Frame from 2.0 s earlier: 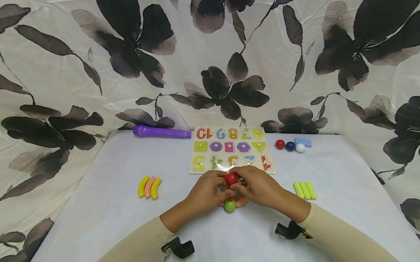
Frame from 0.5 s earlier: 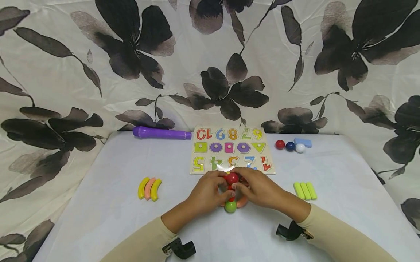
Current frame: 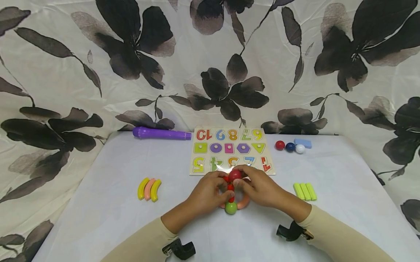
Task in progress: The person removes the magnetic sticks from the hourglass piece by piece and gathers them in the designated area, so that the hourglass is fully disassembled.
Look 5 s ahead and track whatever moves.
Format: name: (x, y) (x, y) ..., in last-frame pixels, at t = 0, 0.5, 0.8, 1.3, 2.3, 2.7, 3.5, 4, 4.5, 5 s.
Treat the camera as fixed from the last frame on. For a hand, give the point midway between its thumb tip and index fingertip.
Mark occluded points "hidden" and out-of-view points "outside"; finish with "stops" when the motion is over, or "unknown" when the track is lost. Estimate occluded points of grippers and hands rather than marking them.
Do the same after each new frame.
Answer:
red magnetic ball: (235, 176) (255, 164) (276, 154) (303, 149) (311, 150) stops
lime green magnetic stick: (238, 182) (238, 182) (238, 182) (238, 182) (238, 182) (238, 182) (238, 182) (237, 181) (240, 178) (254, 170)
right hand: (226, 177) (245, 164) (266, 155) (293, 148) (304, 150) (303, 147) (235, 182) (232, 183) (234, 181) (246, 170)

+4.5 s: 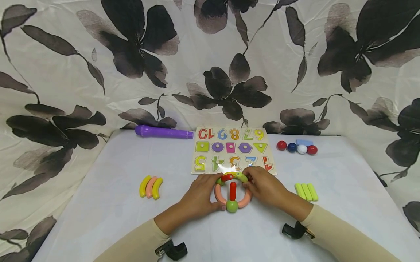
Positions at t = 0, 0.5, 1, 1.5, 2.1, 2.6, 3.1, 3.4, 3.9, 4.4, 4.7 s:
lime green magnetic stick: (241, 177) (256, 169) (286, 167) (312, 171) (320, 190) stops
right hand: (236, 181) (247, 169) (276, 168) (302, 173) (309, 190) (307, 191) (286, 174) (255, 182) (229, 191) (225, 192) (225, 192)

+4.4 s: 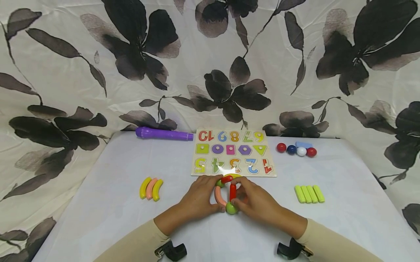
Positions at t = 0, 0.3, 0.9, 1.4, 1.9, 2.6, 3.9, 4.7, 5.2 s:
red magnetic stick: (233, 192) (232, 192) (236, 192) (260, 186) (283, 188) (294, 194) stops
red magnetic stick: (226, 179) (226, 179) (226, 179) (226, 179) (226, 179) (226, 179) (227, 179) (229, 180) (252, 175)
right hand: (225, 193) (225, 193) (228, 193) (251, 188) (274, 189) (284, 195) (221, 181) (223, 180) (246, 169)

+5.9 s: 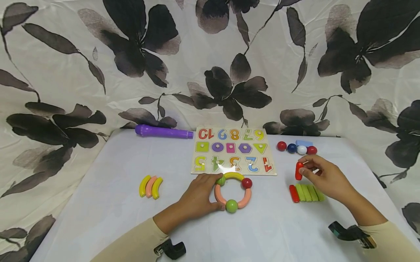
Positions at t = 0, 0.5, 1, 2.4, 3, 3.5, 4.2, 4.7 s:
red magnetic stick: (299, 171) (321, 179) (325, 191) stops
green magnetic ball: (221, 180) (221, 180) (221, 180) (221, 180) (219, 189) (216, 191) (210, 186) (197, 168)
pink curved magnetic stick: (219, 196) (219, 196) (219, 196) (219, 196) (221, 206) (224, 210) stops
green magnetic ball: (231, 206) (231, 206) (231, 206) (231, 206) (238, 212) stops
left hand: (217, 189) (217, 189) (217, 189) (217, 190) (214, 187) (211, 192) (207, 185) (192, 168)
right hand: (293, 167) (311, 174) (314, 184) (244, 187) (237, 187) (237, 187) (238, 187) (240, 191)

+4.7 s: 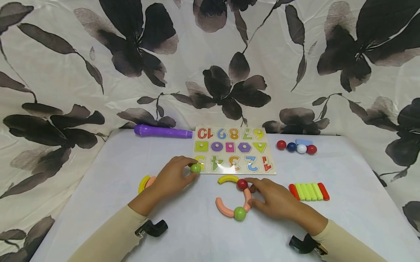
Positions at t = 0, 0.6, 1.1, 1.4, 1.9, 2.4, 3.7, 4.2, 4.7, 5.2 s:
green magnetic ball: (196, 168) (182, 152) (182, 146) stops
pink curved magnetic stick: (223, 210) (223, 210) (223, 210) (223, 210) (223, 210) (217, 204) (216, 198) (211, 197) (199, 192) (177, 186)
green magnetic ball: (240, 213) (240, 213) (240, 213) (240, 213) (240, 213) (229, 214) (224, 210) stops
pink curved magnetic stick: (248, 199) (248, 199) (248, 199) (248, 199) (248, 199) (244, 206) (241, 208) stops
red magnetic ball: (242, 184) (242, 184) (242, 184) (242, 184) (242, 184) (245, 190) stops
yellow curved magnetic stick: (228, 178) (228, 178) (228, 178) (228, 178) (228, 178) (233, 179) (239, 178) stops
left hand: (191, 168) (177, 153) (176, 145) (175, 146) (174, 145) (194, 170) (213, 201) (208, 195) (197, 190) (175, 185)

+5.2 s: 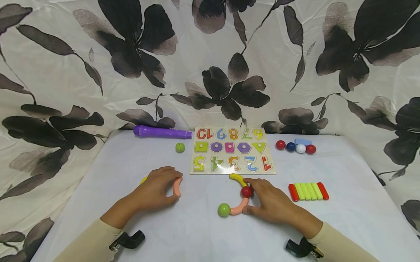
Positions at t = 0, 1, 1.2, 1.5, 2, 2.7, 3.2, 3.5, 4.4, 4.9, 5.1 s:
pink curved magnetic stick: (177, 187) (161, 189) stops
green magnetic ball: (224, 210) (224, 210) (224, 210) (224, 210) (221, 206) (222, 206) (217, 199) (214, 199) (185, 164) (173, 155) (170, 153)
left hand: (175, 185) (160, 187) (163, 187) (177, 188) (209, 204) (220, 208) (219, 204) (211, 198) (181, 164) (168, 154) (166, 152)

